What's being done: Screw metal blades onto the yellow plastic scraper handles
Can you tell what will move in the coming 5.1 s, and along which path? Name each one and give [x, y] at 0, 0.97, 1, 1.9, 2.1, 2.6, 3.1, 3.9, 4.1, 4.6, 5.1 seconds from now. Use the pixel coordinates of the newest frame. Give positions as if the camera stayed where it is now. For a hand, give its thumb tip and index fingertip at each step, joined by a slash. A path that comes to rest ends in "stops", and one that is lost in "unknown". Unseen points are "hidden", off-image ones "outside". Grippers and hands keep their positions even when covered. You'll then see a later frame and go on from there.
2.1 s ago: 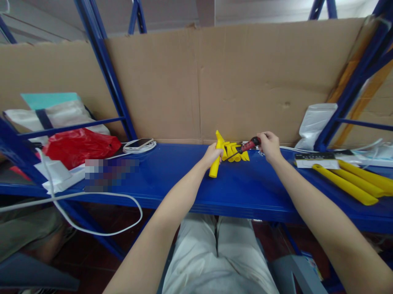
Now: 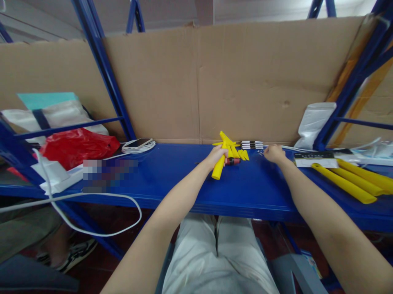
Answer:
yellow plastic scraper handle: [222, 157] [224, 157] [224, 157] [223, 156] [223, 157] [222, 157] [221, 157] [221, 158] [220, 157] [214, 153] [215, 155]
red and black screwdriver: [228, 161] [228, 161] [228, 161] [228, 161] [228, 161] [228, 161] [228, 161] [229, 162] [229, 162] [228, 153] [247, 136]
left hand: [228, 156]/[230, 149] [232, 155]/[235, 152] [232, 155]/[235, 152] [230, 152]/[234, 147] [231, 152]/[234, 147] [230, 153]/[232, 149] [228, 150]/[229, 146] [228, 151]/[221, 143] [228, 151]/[221, 142] [220, 144]/[211, 137] [222, 150]/[216, 141]
right hand: [266, 152]/[263, 153] [245, 139]/[238, 141] [245, 140]/[238, 140] [266, 144]/[258, 145] [269, 142]/[259, 144] [271, 145]/[270, 141] [264, 149]/[261, 152] [232, 166]/[235, 165] [231, 167]/[237, 166] [235, 142]/[240, 145] [265, 120]/[266, 127]

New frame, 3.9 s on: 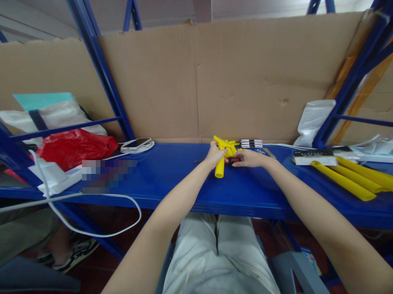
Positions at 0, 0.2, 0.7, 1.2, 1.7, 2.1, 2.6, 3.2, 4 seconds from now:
yellow plastic scraper handle: [220, 157] [220, 156] [213, 152] [215, 155] [216, 157] [216, 159] [217, 158] [216, 158] [214, 155]
red and black screwdriver: [228, 161] [228, 161] [227, 151] [246, 135] stops
left hand: [227, 150]/[220, 142] [227, 150]/[220, 141] [220, 143]/[210, 136] [221, 149]/[215, 140] [224, 152]/[218, 143] [226, 152]/[219, 143] [226, 152]/[218, 143] [225, 151]/[219, 142] [220, 149]/[216, 140]
right hand: [231, 165]/[234, 164] [230, 166]/[236, 165] [234, 140]/[239, 144] [264, 119]/[265, 125] [264, 119]/[266, 128] [263, 119]/[266, 128] [264, 119]/[266, 127] [263, 119]/[266, 126] [261, 121]/[263, 131]

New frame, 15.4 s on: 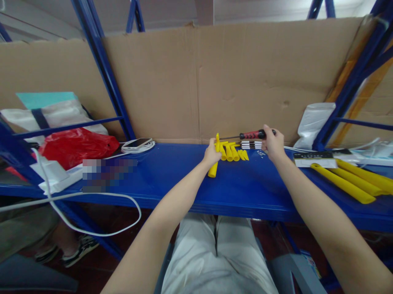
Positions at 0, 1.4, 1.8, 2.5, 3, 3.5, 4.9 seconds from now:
yellow plastic scraper handle: [215, 156] [215, 155] [215, 155] [215, 155] [215, 154] [223, 159] [218, 155]
red and black screwdriver: [248, 136] [248, 136] [248, 135] [244, 147] [229, 159] [229, 163] [229, 163]
left hand: [219, 155]/[218, 141] [219, 155]/[218, 140] [219, 154]/[218, 139] [219, 153]/[217, 138] [219, 153]/[219, 138] [227, 157]/[233, 141] [222, 153]/[224, 135]
right hand: [261, 123]/[266, 131] [262, 122]/[267, 131] [263, 122]/[265, 131] [252, 129]/[255, 138] [231, 159]/[237, 159] [233, 147]/[234, 145] [252, 142]/[250, 143]

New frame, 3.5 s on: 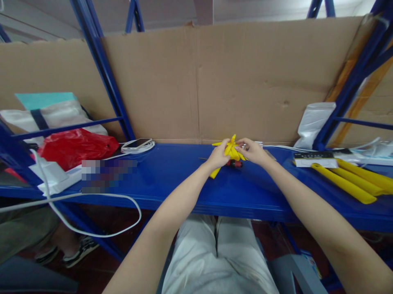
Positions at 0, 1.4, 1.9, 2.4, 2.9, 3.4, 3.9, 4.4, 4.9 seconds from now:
left hand: [228, 157]/[234, 142] [222, 153]/[224, 135] [225, 154]/[227, 137] [230, 155]/[229, 140] [237, 150]/[238, 142] [238, 152]/[240, 145] [226, 150]/[226, 143] stops
right hand: [233, 148]/[234, 145] [252, 142]/[250, 143] [265, 154]/[263, 155] [261, 143]/[261, 145] [254, 135]/[237, 136] [252, 139]/[236, 138] [274, 142]/[261, 142] [274, 141]/[260, 143] [262, 145]/[255, 148]

